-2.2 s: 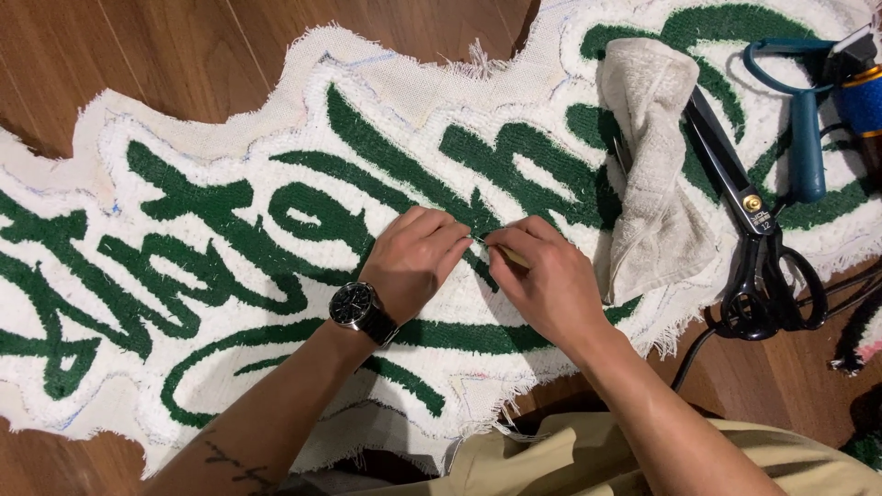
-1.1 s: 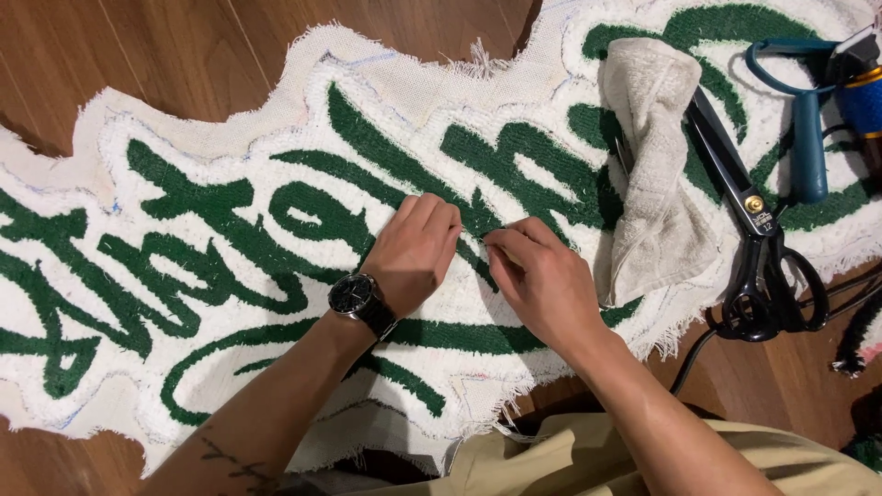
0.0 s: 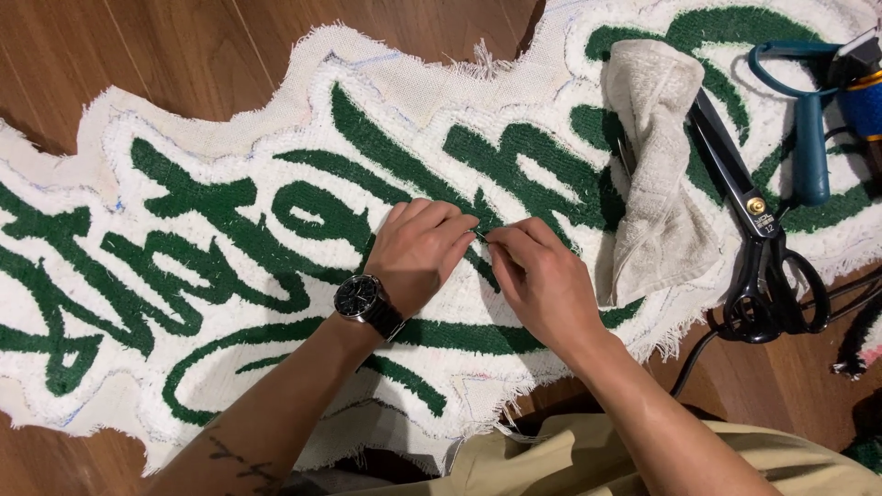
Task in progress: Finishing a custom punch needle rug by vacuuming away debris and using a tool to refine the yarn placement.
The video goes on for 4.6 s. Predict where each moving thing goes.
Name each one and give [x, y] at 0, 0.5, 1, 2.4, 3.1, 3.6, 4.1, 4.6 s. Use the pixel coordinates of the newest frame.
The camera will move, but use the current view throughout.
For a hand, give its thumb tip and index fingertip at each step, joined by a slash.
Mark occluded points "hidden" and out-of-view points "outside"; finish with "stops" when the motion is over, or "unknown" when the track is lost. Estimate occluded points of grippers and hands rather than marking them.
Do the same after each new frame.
wooden-handled needle tool: [488, 241] [525, 251] [530, 249] [536, 251] [538, 312] hidden hidden hidden
left hand: [469, 233]/[472, 222] [472, 229]/[469, 226] [459, 225]/[456, 230] [471, 232]/[463, 242] [375, 250]/[398, 232] [39, 490]/[38, 473] outside outside
right hand: [499, 249]/[490, 241] [508, 239]/[502, 236] [506, 238]/[502, 235] [509, 239]/[503, 236] [516, 246]/[509, 226] [495, 268]/[509, 240] [439, 280]/[445, 254] [399, 268]/[429, 227]

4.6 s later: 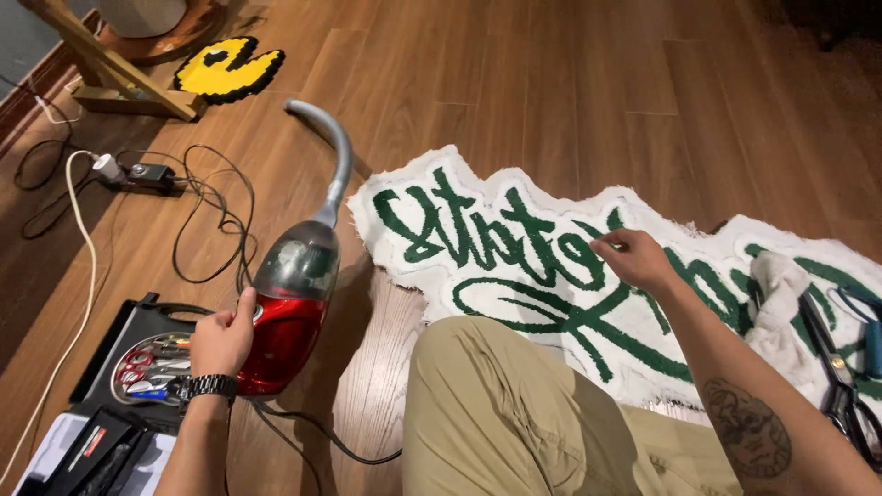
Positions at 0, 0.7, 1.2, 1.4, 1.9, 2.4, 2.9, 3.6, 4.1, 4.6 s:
wooden-handled needle tool: [691, 285] [691, 285] [691, 285] [691, 285] [691, 285] [691, 285] [691, 285] [691, 285] [664, 283] [645, 249]
red handheld vacuum with gray hose: [292, 292] [428, 239] [426, 247] [420, 248] [419, 245] [410, 254] [399, 261] [303, 303] [243, 309] [234, 292]
left hand: [252, 292]/[249, 330] [373, 205]/[350, 222] [377, 228]/[361, 220] [382, 221]/[363, 213] [380, 223]/[360, 216] [370, 237]/[359, 229] [363, 252]/[349, 244] [249, 327]/[249, 333] [212, 309]/[203, 318] [500, 254]/[501, 235]
right hand: [592, 242]/[602, 243] outside [712, 266]/[703, 262] [675, 275]/[669, 277] [707, 253]/[717, 267] [703, 246]/[712, 259] [685, 259]/[693, 271] [725, 164]/[715, 149] [641, 313]/[652, 303] [622, 275]/[638, 252]

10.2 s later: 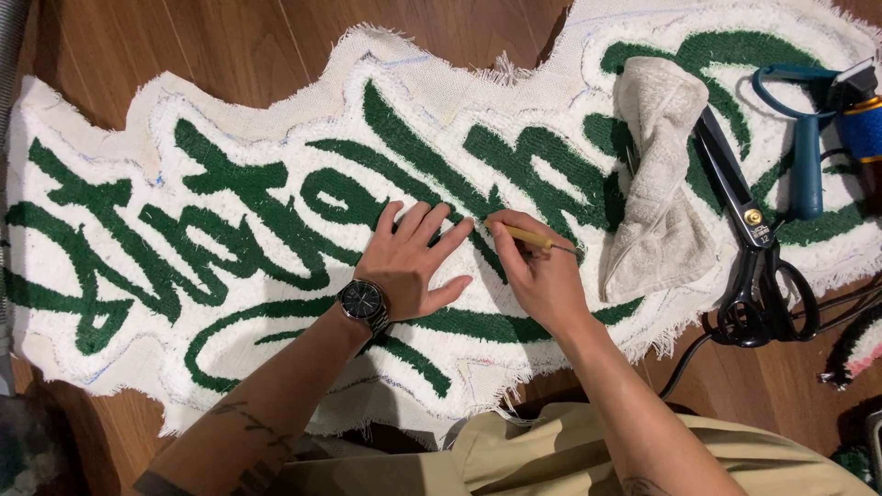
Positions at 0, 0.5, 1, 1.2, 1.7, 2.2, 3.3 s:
wooden-handled needle tool: [525, 236] [556, 195] [552, 196] [558, 222] [556, 214] [555, 211] [440, 322]
left hand: [465, 274]/[470, 221] [466, 275]/[466, 220] [467, 277]/[471, 219] [467, 277]/[471, 221] [466, 277]/[470, 222] [467, 277]/[471, 220] [141, 344]/[120, 325]
right hand: [499, 224]/[489, 218] [534, 208]/[515, 221] [547, 226]/[534, 186] [529, 221]/[522, 213] [515, 214]/[510, 211] [512, 211]/[509, 211] [436, 332]/[433, 325]

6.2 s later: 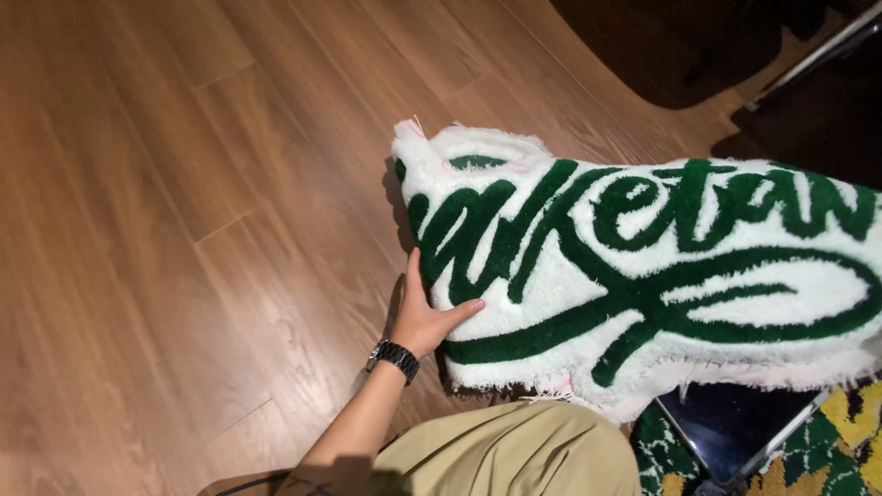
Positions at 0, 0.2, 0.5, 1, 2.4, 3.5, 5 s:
wooden-handled needle tool: hidden hidden hidden [868, 352] [574, 248] [580, 242] [555, 251]
white rug with green lettering: [593, 262] [598, 275] [593, 290] [593, 275] [600, 255] stops
left hand: [490, 296]/[418, 244] [489, 297]/[427, 231] [493, 282]/[431, 222] [536, 329]/[515, 265] [501, 296]/[488, 239] [500, 292]/[484, 235] [493, 293]/[478, 237]

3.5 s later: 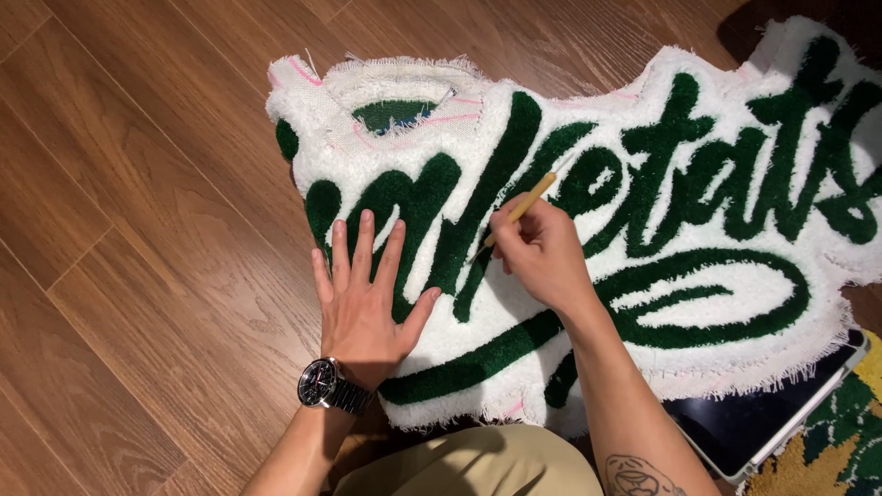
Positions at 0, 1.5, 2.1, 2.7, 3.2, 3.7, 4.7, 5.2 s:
wooden-handled needle tool: [521, 208] [494, 222] [535, 180] [576, 146] [592, 133] [622, 113] [559, 151] [601, 175]
left hand: [437, 289]/[400, 222] [429, 292]/[394, 225] [430, 295]/[393, 229] [424, 296]/[384, 230] [420, 293]/[379, 228] [418, 294]/[377, 230] [412, 300]/[369, 237] [487, 310]/[454, 242]
right hand: [497, 222]/[489, 233] [485, 239]/[476, 244] [514, 190]/[506, 197] [548, 154]/[540, 165] [562, 135]/[555, 148] [590, 116]/[580, 127] [542, 163]/[538, 161] [566, 191]/[559, 183]

